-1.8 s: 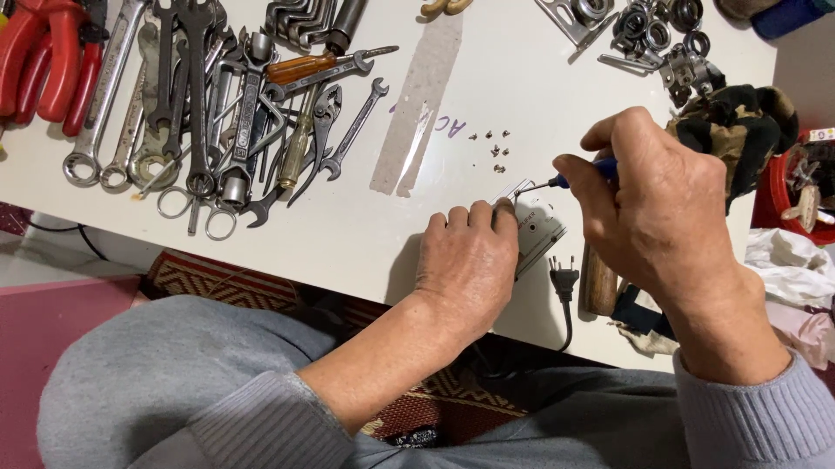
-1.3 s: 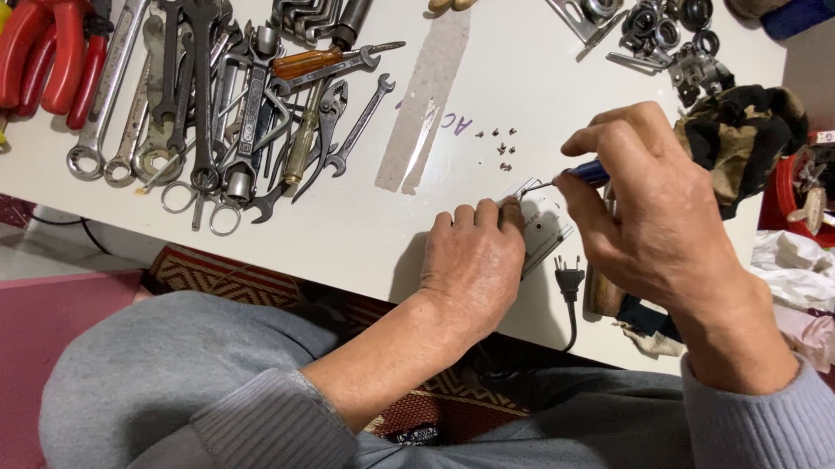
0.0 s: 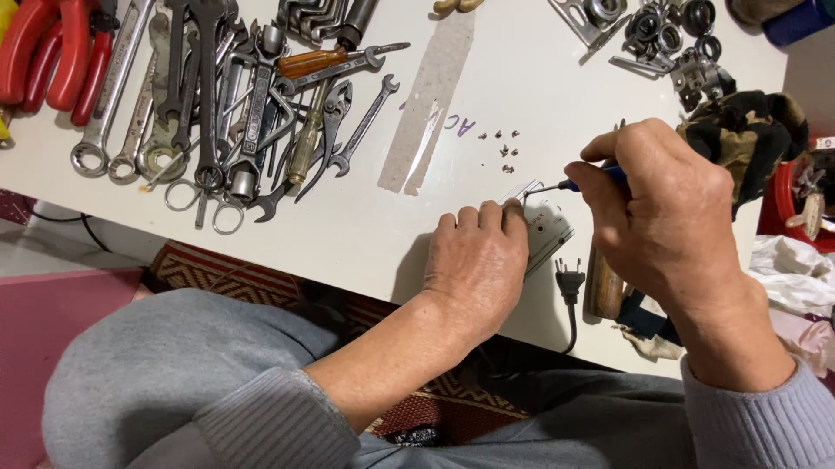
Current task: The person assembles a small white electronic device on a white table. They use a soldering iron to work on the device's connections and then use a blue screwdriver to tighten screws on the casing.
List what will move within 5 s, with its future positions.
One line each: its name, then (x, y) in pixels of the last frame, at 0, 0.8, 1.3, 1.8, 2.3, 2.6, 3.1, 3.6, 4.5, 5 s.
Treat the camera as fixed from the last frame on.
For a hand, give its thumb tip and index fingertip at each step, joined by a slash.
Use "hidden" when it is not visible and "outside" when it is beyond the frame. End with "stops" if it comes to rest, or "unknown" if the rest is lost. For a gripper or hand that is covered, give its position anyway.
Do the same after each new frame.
white electronic device with power cord: (540, 228) (541, 228) (539, 232) (519, 240) (522, 241) (521, 242) (521, 240) (521, 240) (515, 246) (512, 246)
blue screwdriver: (579, 182) (585, 185) (586, 181) (589, 232) (572, 244) (564, 243) (559, 241) (554, 240) (531, 234) (531, 232)
left hand: (498, 255)/(506, 211) (501, 252)/(509, 199) (501, 248)/(507, 208) (509, 282)/(469, 220) (486, 243)/(480, 228) stops
right hand: (578, 164)/(597, 163) (577, 181)/(616, 181) (573, 176)/(611, 166) (596, 231)/(611, 223) (565, 245)/(582, 233) (558, 245)/(574, 232) (557, 244)/(572, 231) (550, 248)/(557, 234) (527, 214)/(535, 211) (529, 225)/(525, 210)

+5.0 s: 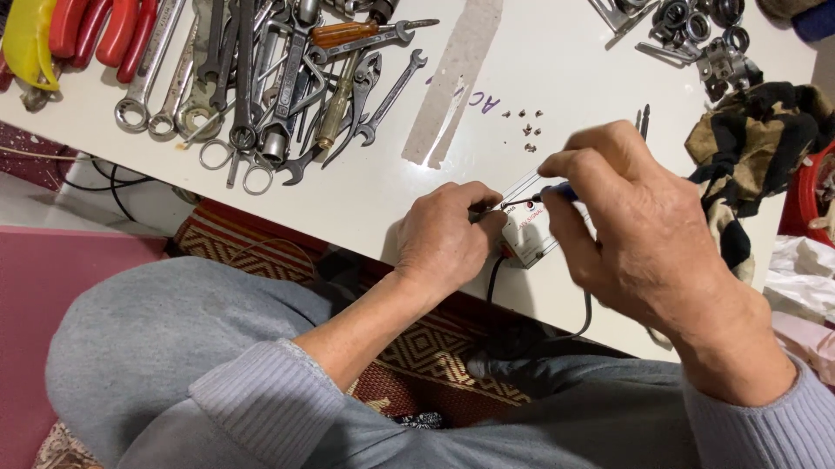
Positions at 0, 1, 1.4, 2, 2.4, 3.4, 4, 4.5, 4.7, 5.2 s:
white electronic device with power cord: (532, 219) (530, 220) (534, 220) (532, 218) (534, 218) (532, 220) (535, 217) (547, 215) (550, 215) (557, 212)
blue screwdriver: (556, 193) (546, 198) (553, 194) (558, 190) (555, 192) (556, 196) (550, 204) (623, 187) (680, 179) (663, 183)
left hand: (501, 214)/(500, 204) (500, 213)/(500, 204) (503, 213)/(502, 202) (502, 212)/(501, 203) (499, 214)/(500, 204) (502, 214)/(500, 203) (501, 215)/(499, 204) (507, 216)/(501, 204) (517, 215)/(500, 203) (561, 245)/(515, 189)
right hand: (554, 186)/(552, 170) (543, 191)/(545, 183) (551, 189)/(557, 174) (557, 187)/(561, 166) (553, 192)/(548, 169) (548, 187)/(558, 176) (552, 186)/(570, 193) (603, 186)/(619, 171) (679, 174)/(692, 156) (666, 198)/(663, 171)

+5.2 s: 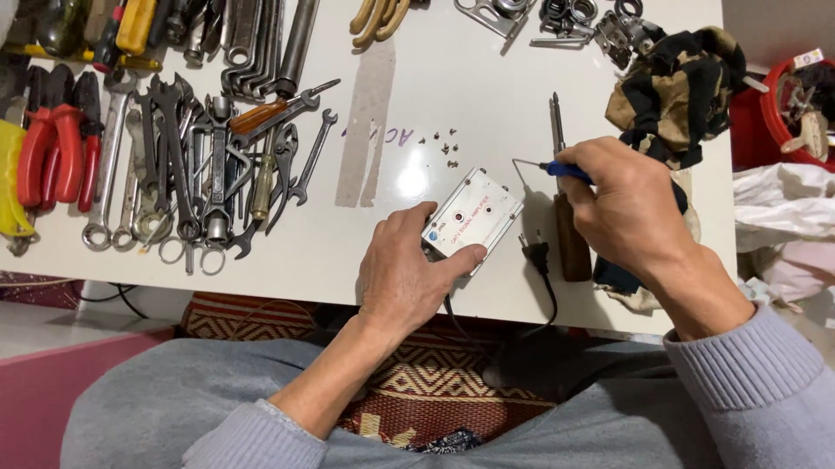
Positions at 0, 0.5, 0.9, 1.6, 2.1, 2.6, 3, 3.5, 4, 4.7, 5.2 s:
white electronic device with power cord: (472, 219) (474, 219) (474, 219) (481, 223) (475, 230) (480, 230) (479, 238) (477, 230) stops
blue screwdriver: (556, 168) (527, 179) (522, 174) stops
small metal screw: (454, 164) (454, 164) (454, 164) (454, 164) (454, 164) (454, 164) (454, 164) (451, 160) (475, 179) (524, 216) (525, 217)
left hand: (478, 249)/(434, 207) (470, 240)/(434, 204) (460, 235)/(434, 206) (472, 217)/(441, 197) (468, 263)/(464, 196) (474, 263)/(466, 202) (474, 271)/(462, 209) (473, 264)/(458, 203) stops
right hand: (568, 179)/(557, 156) (546, 202)/(536, 180) (488, 243)/(493, 180) (496, 266)/(486, 180) (510, 228)/(472, 193) (514, 210)/(476, 182) (475, 167)/(478, 156) (454, 167)/(449, 155) (472, 157)/(470, 152) (531, 216)/(527, 214) (525, 222)/(529, 224)

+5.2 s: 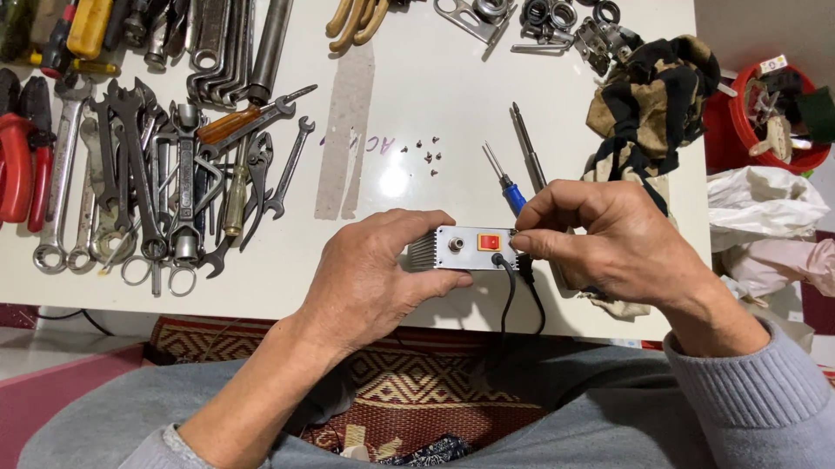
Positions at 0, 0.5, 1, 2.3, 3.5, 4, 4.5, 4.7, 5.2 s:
right hand: (514, 241)/(518, 243) (512, 239)/(518, 228) (513, 225)/(516, 219) (518, 239)/(523, 230) (505, 232)/(519, 228) (508, 236)/(514, 227) stops

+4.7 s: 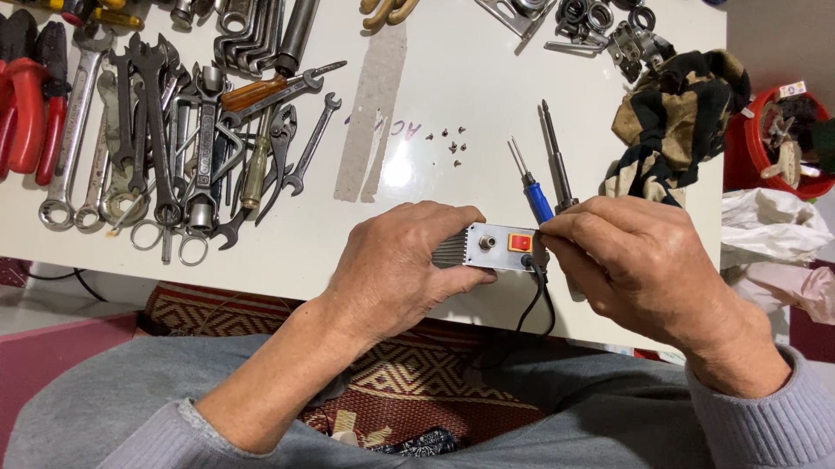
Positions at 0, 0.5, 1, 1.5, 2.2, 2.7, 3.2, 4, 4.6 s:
left hand: (488, 276)/(481, 223) (487, 276)/(481, 220) (488, 276)/(482, 220) (489, 278)/(483, 218) (488, 276)/(482, 221) (489, 276)/(481, 221) (486, 279)/(478, 221) (483, 281)/(476, 225) (474, 287)/(480, 226)
right hand: (542, 239)/(549, 231) (550, 235)/(545, 231) (550, 233)/(552, 231) (549, 244)/(552, 233) (543, 233)/(550, 232) (542, 232)/(566, 242) (543, 231)/(562, 236) (557, 223)/(564, 206) (533, 216)/(566, 214)

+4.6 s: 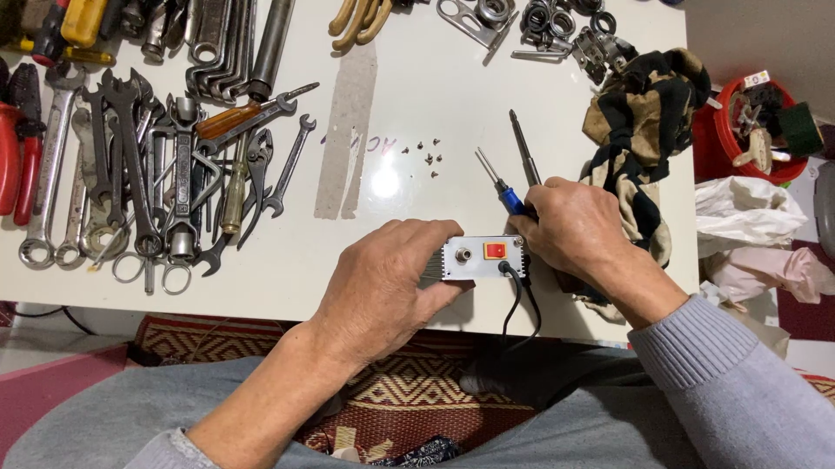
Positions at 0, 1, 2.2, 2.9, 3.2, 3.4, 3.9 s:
blue screwdriver: (508, 197) (644, 201) (623, 215) (611, 219) (605, 228) stops
right hand: (511, 221)/(542, 216) (677, 186)/(694, 149) (646, 210)/(667, 168) (635, 217)/(651, 176) (629, 237)/(628, 178) (610, 228)/(626, 185) (602, 235)/(621, 193)

